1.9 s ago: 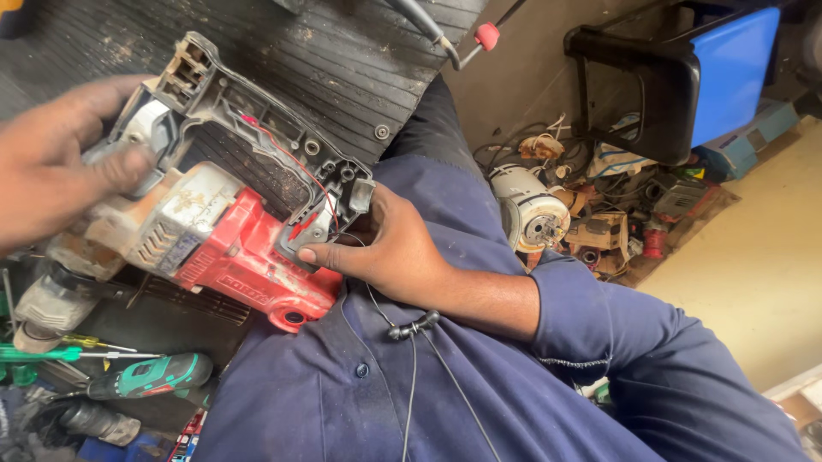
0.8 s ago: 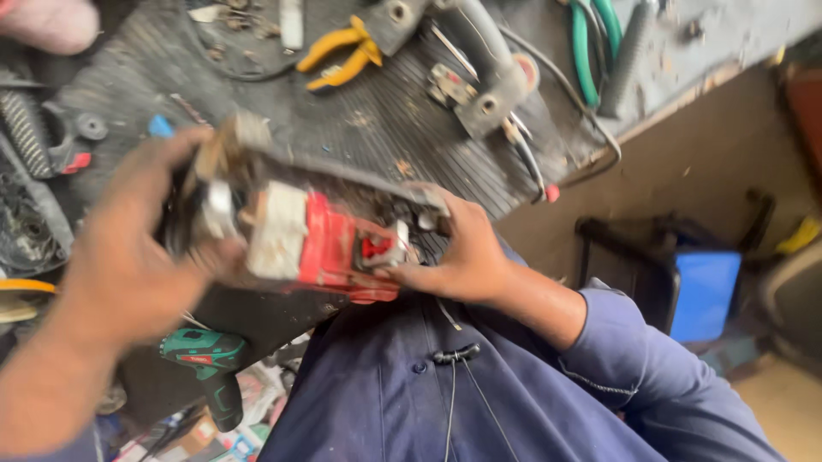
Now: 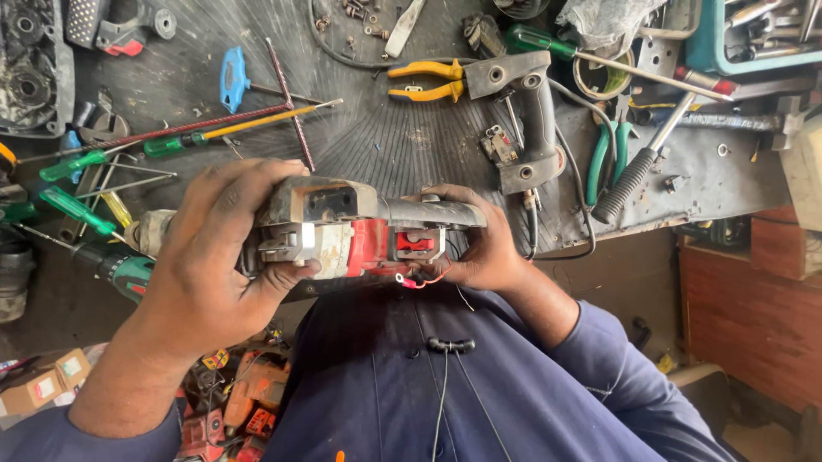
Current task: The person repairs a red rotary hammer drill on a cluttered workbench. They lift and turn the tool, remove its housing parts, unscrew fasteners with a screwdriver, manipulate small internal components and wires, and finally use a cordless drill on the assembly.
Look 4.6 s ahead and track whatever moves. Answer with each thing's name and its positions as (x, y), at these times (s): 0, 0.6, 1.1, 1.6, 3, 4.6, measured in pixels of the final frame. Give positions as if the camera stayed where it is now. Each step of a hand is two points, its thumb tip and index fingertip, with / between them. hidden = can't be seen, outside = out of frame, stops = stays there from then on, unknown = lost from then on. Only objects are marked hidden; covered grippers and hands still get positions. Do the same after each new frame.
red rotary hammer drill: (347, 246) (329, 269) (332, 285) (337, 293) (320, 259) (318, 257)
left hand: (320, 260)/(292, 170) (326, 339)/(295, 281) (319, 365)/(314, 343) (325, 369)/(330, 358) (299, 339)/(305, 321) (303, 337)/(307, 314)
right hand: (419, 270)/(428, 193) (451, 317)/(439, 254) (478, 281)/(445, 276) (471, 267)/(442, 276) (382, 14)/(380, 4) outside

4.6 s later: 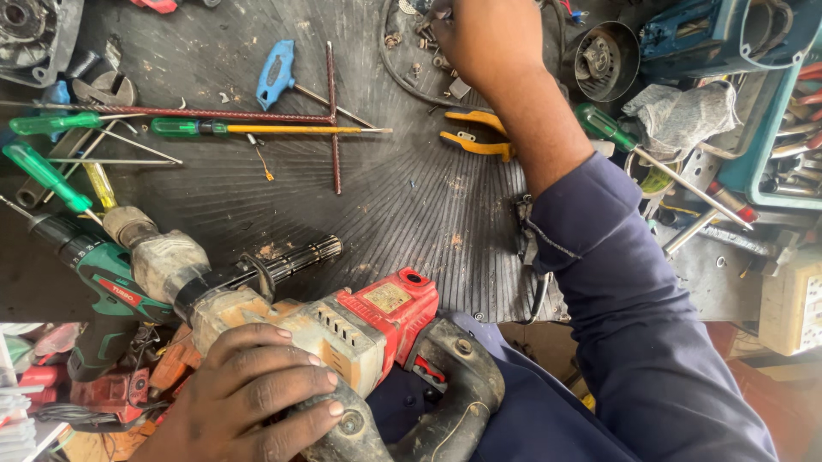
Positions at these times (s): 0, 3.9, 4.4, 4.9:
bunch of small dark screws: hidden hidden (458, 146) (346, 225)
right hand: (439, 18)/(446, 8) (439, 46)/(445, 52) (428, 142)/(433, 132) unknown

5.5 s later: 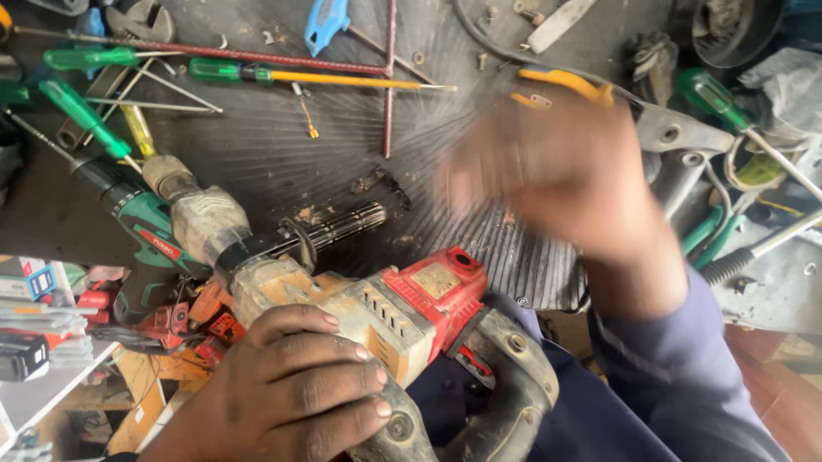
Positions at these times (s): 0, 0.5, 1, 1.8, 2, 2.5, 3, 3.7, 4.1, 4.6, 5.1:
red rotary hammer drill: (392, 314) (384, 314) (383, 316) (371, 307) (365, 305) (355, 301) (337, 306) (394, 318) (432, 320) (419, 246) (413, 197)
short metal handle bolt: hidden hidden (399, 427) (408, 421) hidden hidden hidden (396, 368) hidden hidden hidden
left hand: (364, 421)/(379, 415) (366, 432)/(374, 427) (364, 432)/(370, 423) (369, 431)/(374, 405) (366, 437)/(368, 404) (357, 400)/(358, 382) (335, 401)/(337, 386) (386, 420)/(377, 353) (409, 397)/(416, 299) (406, 312)/(397, 179) (456, 115)/(449, 30)
right hand: (496, 179)/(484, 188) (435, 439)/(405, 430) (427, 433)/(406, 434) outside/(431, 397) outside/(413, 410) (406, 449)/(411, 410) (418, 449)/(412, 422) (491, 379)/(461, 304) (529, 382)/(525, 268) (471, 257)/(522, 202) (478, 238)/(556, 167)

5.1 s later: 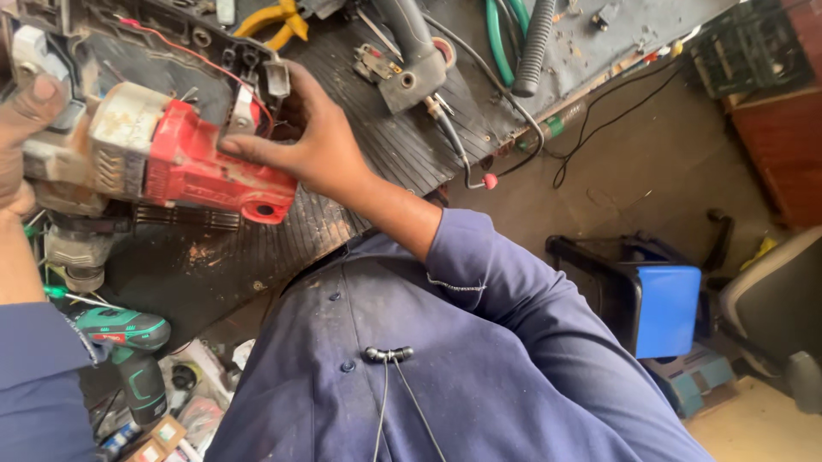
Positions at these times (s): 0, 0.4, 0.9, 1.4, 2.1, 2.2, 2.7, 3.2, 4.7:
red rotary hammer drill: (152, 151) (141, 140) (178, 147) (199, 142) (199, 161) (196, 165) (187, 199) (215, 231) (203, 226)
left hand: (71, 68)/(75, 39) (101, 48)/(100, 32) (138, 48)/(146, 52) (190, 44)/(197, 57) (181, 76)/(196, 73) (165, 94)/(181, 77) (128, 173)/(106, 100) (128, 230)/(71, 135) (242, 301)/(187, 262)
right hand: (232, 146)/(257, 58) (238, 154)/(270, 58) (262, 171)/(293, 92) (276, 165)/(309, 109) (292, 175)/(311, 130) (288, 189)/(311, 141) (290, 236)/(314, 159) (330, 268)/(349, 185) (341, 210)/(315, 157)

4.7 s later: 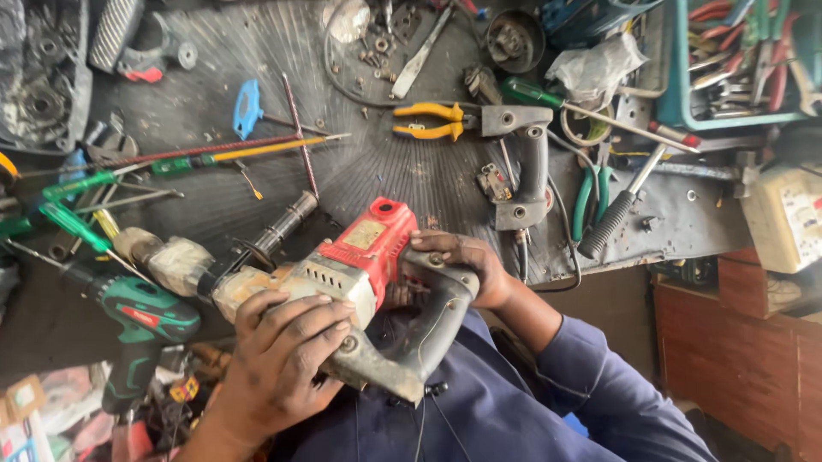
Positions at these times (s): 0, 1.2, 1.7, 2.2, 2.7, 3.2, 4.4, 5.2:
red rotary hammer drill: (331, 276) (356, 269) (356, 270) (356, 269) (371, 288) (320, 274) stops
short metal handle bolt: (348, 343) (398, 327) (392, 326) (392, 325) (388, 325) stops
small metal fastener: hidden hidden (333, 78) (382, 155) (433, 236) (449, 236) stops
left hand: (345, 359)/(345, 324) (386, 333)/(392, 322) (334, 78)/(335, 67) (343, 66)/(334, 54) (433, 237)/(430, 225) (437, 246)/(444, 234) (442, 241)/(436, 232) (442, 241)/(435, 232)
right hand: (433, 299)/(444, 257) (446, 231)/(418, 235) (444, 211)/(415, 233) (446, 207)/(418, 230) (438, 209)/(414, 232) (437, 205)/(414, 233) (442, 202)/(422, 224) (440, 203)/(418, 225)

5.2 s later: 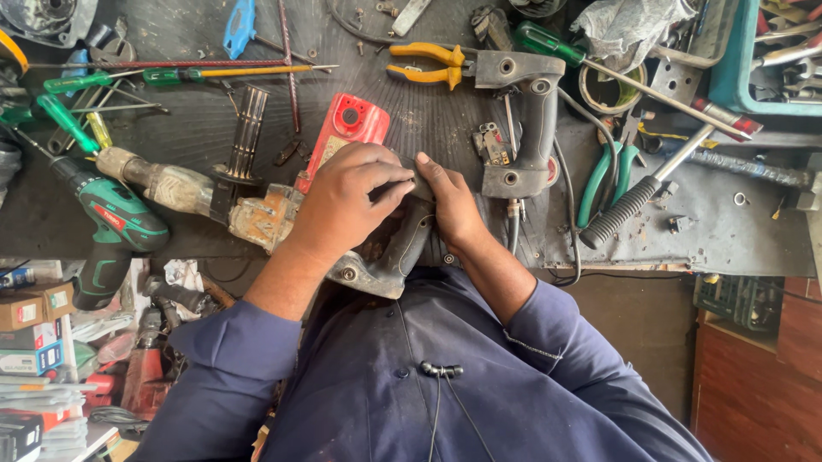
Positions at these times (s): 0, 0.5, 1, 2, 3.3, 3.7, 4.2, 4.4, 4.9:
red rotary hammer drill: (285, 212) (284, 213) (283, 213) (286, 213) (307, 205) (310, 202) (354, 197) (358, 201) (358, 207)
short metal handle bolt: (348, 273) (348, 275) (348, 276) (348, 276) (363, 266) (373, 264) (379, 266) stops
left hand: (408, 188)/(401, 176) (416, 194)/(401, 170) (400, 192)/(410, 167) (419, 192)/(400, 167) (411, 187)/(399, 174) (401, 191)/(406, 161) (225, 32)/(206, 15) (261, 32)/(226, 13) (236, 79)/(218, 41)
right hand: (427, 157)/(403, 180) (427, 159)/(402, 178) (427, 162)/(402, 179) (427, 161)/(404, 180) (441, 157)/(419, 162) (447, 155)/(424, 158) (449, 154)/(413, 183) stops

